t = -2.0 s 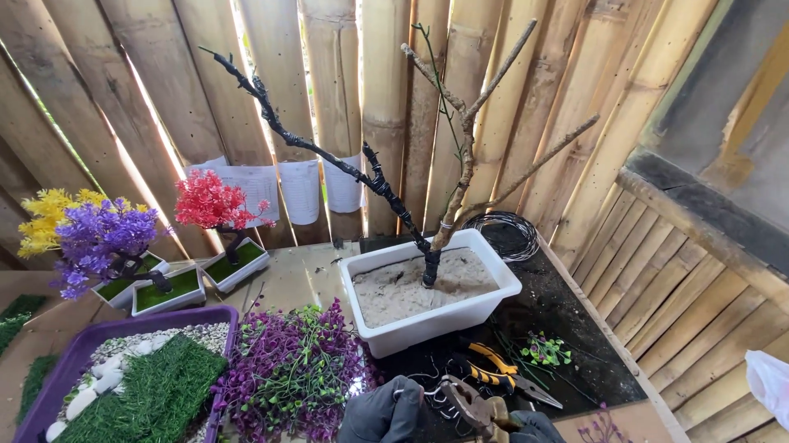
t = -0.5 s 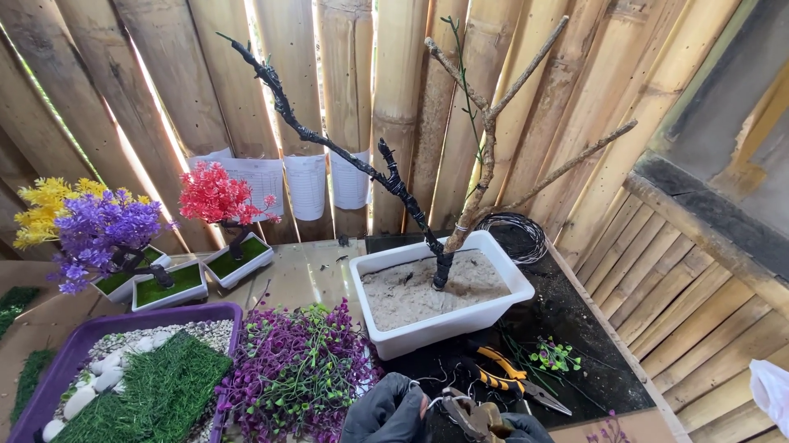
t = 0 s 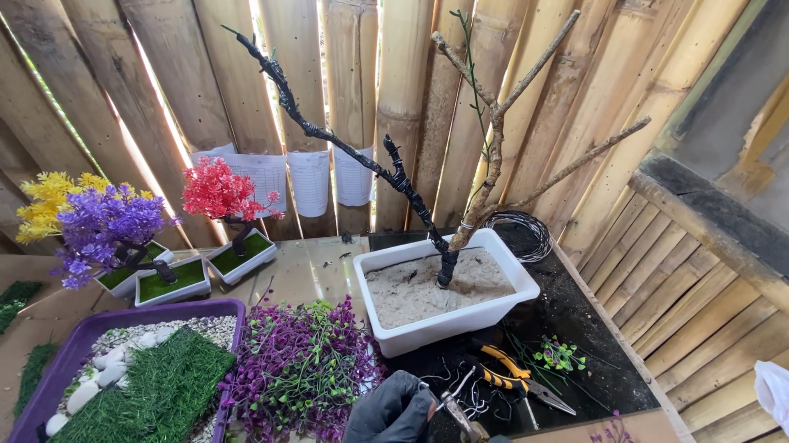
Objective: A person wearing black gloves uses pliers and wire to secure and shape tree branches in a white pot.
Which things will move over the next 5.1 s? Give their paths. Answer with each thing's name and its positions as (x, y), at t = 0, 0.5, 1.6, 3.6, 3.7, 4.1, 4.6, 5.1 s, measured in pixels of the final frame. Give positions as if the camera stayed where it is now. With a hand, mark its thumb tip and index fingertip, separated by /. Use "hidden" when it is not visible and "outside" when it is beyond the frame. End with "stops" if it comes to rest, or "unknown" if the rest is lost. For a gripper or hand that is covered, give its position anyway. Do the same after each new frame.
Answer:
green-handled rusty pliers: hidden (502, 417) (495, 437) outside outside outside outside outside
short white wire piece: (449, 396) (430, 410) (443, 440) outside outside (447, 436) (445, 423) (437, 414)
left hand: (430, 391)/(425, 409) (404, 400)/(405, 412) outside unknown

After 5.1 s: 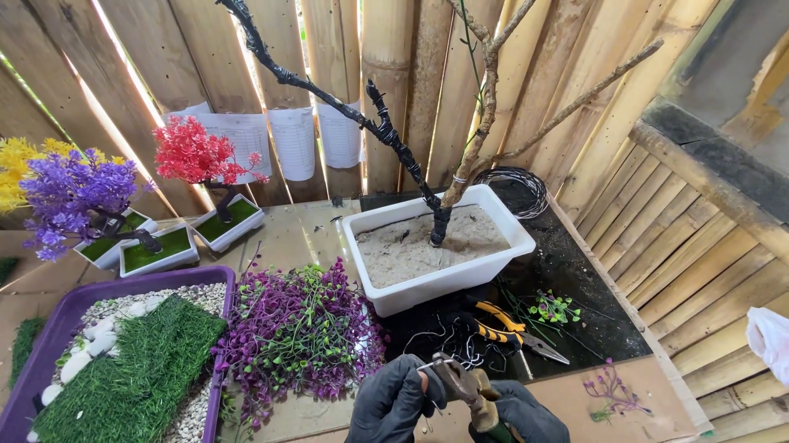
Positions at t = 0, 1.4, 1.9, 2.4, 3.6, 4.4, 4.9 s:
green-handled rusty pliers: (478, 401) (493, 407) (474, 409) (474, 401) (476, 393) (492, 349) hidden
short white wire piece: (433, 364) (444, 369) (438, 355) (430, 355) (435, 346) (418, 236) (494, 124)
left hand: (424, 366)/(436, 397) (427, 376)/(435, 375) (415, 372)/(424, 364) (410, 371)/(418, 368) (418, 375)/(423, 365) (407, 259)/(413, 259) (490, 136)/(498, 127)
right hand: (472, 412)/(474, 391) (490, 405)/(490, 416) (469, 422)/(461, 406) (467, 414)/(469, 413) (474, 416)/(475, 392) (517, 377)/(498, 371) unknown

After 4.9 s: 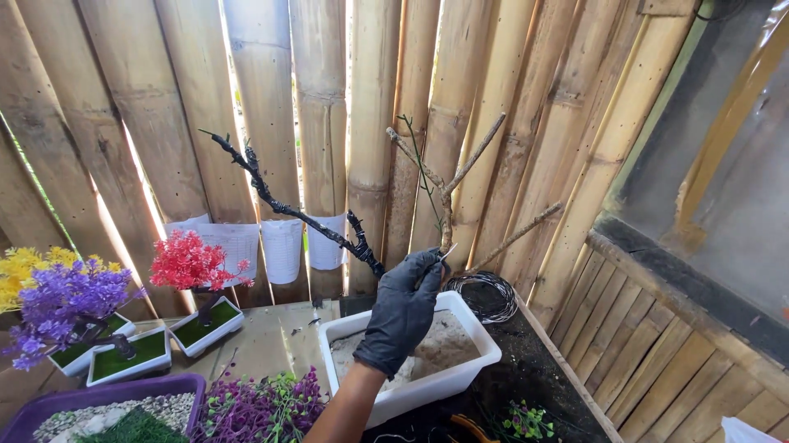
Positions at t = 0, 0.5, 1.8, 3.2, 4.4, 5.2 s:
short white wire piece: (446, 253) (418, 221) (536, 211) hidden hidden hidden
left hand: (444, 263)/(450, 256) (418, 237)/(429, 237) (409, 219)/(415, 207) outside (433, 232)/(439, 224) (416, 214)/(421, 209)

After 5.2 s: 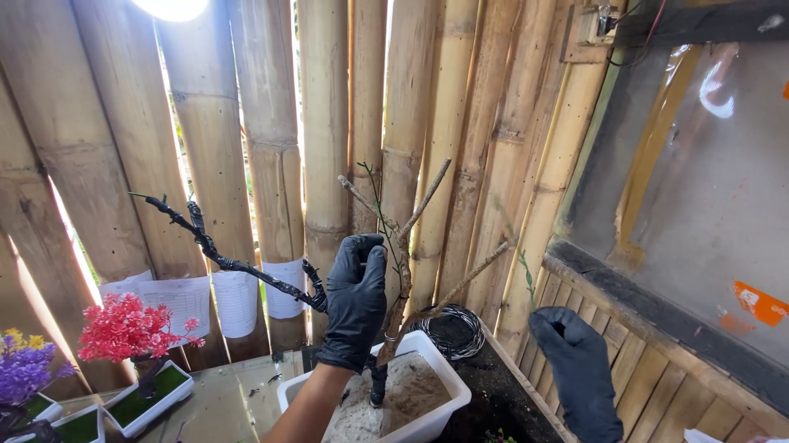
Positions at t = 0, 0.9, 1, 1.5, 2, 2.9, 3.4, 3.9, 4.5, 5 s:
thin green plastic stem with side nubs: (381, 214) (381, 214) (381, 214) (381, 214) (381, 214) (381, 214) (381, 214) (373, 205) (368, 205) (366, 204)
long thin green plastic stem: (524, 265) (488, 235) (496, 231) (498, 406) hidden hidden hidden hidden hidden hidden
thin green plastic sprig: hidden hidden hidden hidden hidden (536, 325) (432, 224) (434, 201) (424, 198) (426, 197)
left hand: (378, 249)/(382, 244) (367, 246)/(369, 225) (367, 249)/(366, 232) (370, 261)/(382, 261) (373, 266)/(384, 270) (375, 275)/(378, 273) (397, 245)/(390, 242) (403, 249)/(398, 247) (403, 244)/(400, 250) (405, 245)/(399, 255)
right hand: (537, 320)/(532, 319) (468, 288)/(468, 282) (480, 306)/(475, 307) (517, 428)/(520, 431) outside (554, 356)/(551, 341) (431, 227)/(431, 223) (420, 225)/(421, 219) stops

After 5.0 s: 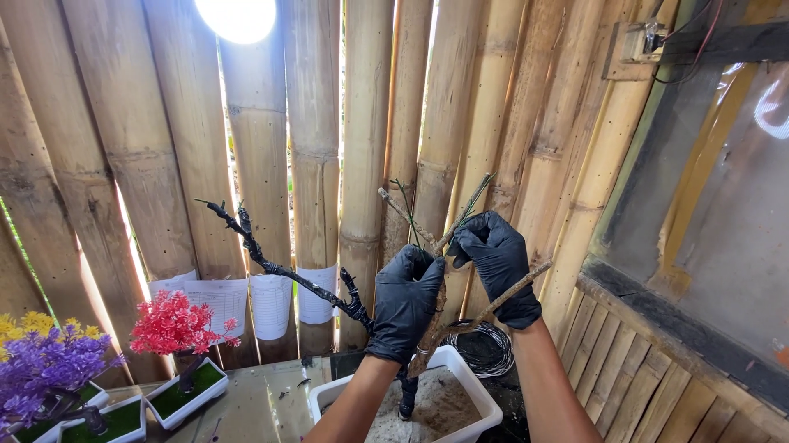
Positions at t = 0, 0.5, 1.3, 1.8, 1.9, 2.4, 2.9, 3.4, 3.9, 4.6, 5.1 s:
thin green plastic stem with side nubs: (411, 218) (410, 218) (426, 219) (445, 218) (452, 220) (453, 236) (460, 240) (446, 227) (452, 221) (459, 220) (460, 219)
thin green plastic sprig: (466, 212) (466, 217) (470, 219) (475, 230) (478, 229) (470, 241) (482, 237) (499, 238) (494, 228) (486, 219) (483, 218)
left hand: (443, 259)/(437, 269) (445, 259)/(439, 265) (431, 252)/(431, 260) (436, 268)/(434, 273) (435, 271)/(434, 275) (437, 273)/(435, 277) (441, 270)/(434, 273) (434, 277)/(432, 278) (437, 276)/(435, 278) (443, 272)/(445, 280) (458, 272)/(458, 280)
right hand: (455, 235)/(458, 232) (434, 242)/(437, 242) (431, 244)/(438, 259) (436, 246)/(441, 259) (446, 244)/(447, 246) (455, 253)/(456, 251) (458, 254)/(460, 252) (470, 248)/(466, 242) (460, 241)/(464, 237) (445, 244)/(450, 248) (442, 250)/(449, 252)

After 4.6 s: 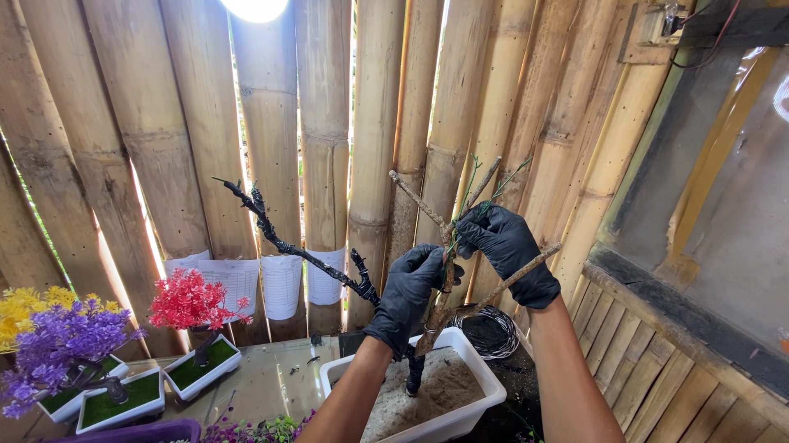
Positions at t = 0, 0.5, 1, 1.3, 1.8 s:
thin green plastic stem with side nubs: (467, 199) (469, 198) (459, 196) (467, 202) (430, 211)
thin green plastic sprig: (493, 199) (491, 198) (489, 193) (494, 204) (506, 214)
right hand: (454, 223)/(458, 227) (450, 229)/(457, 231) (448, 234)/(453, 228) (451, 238)/(460, 230) (452, 240)/(459, 229)

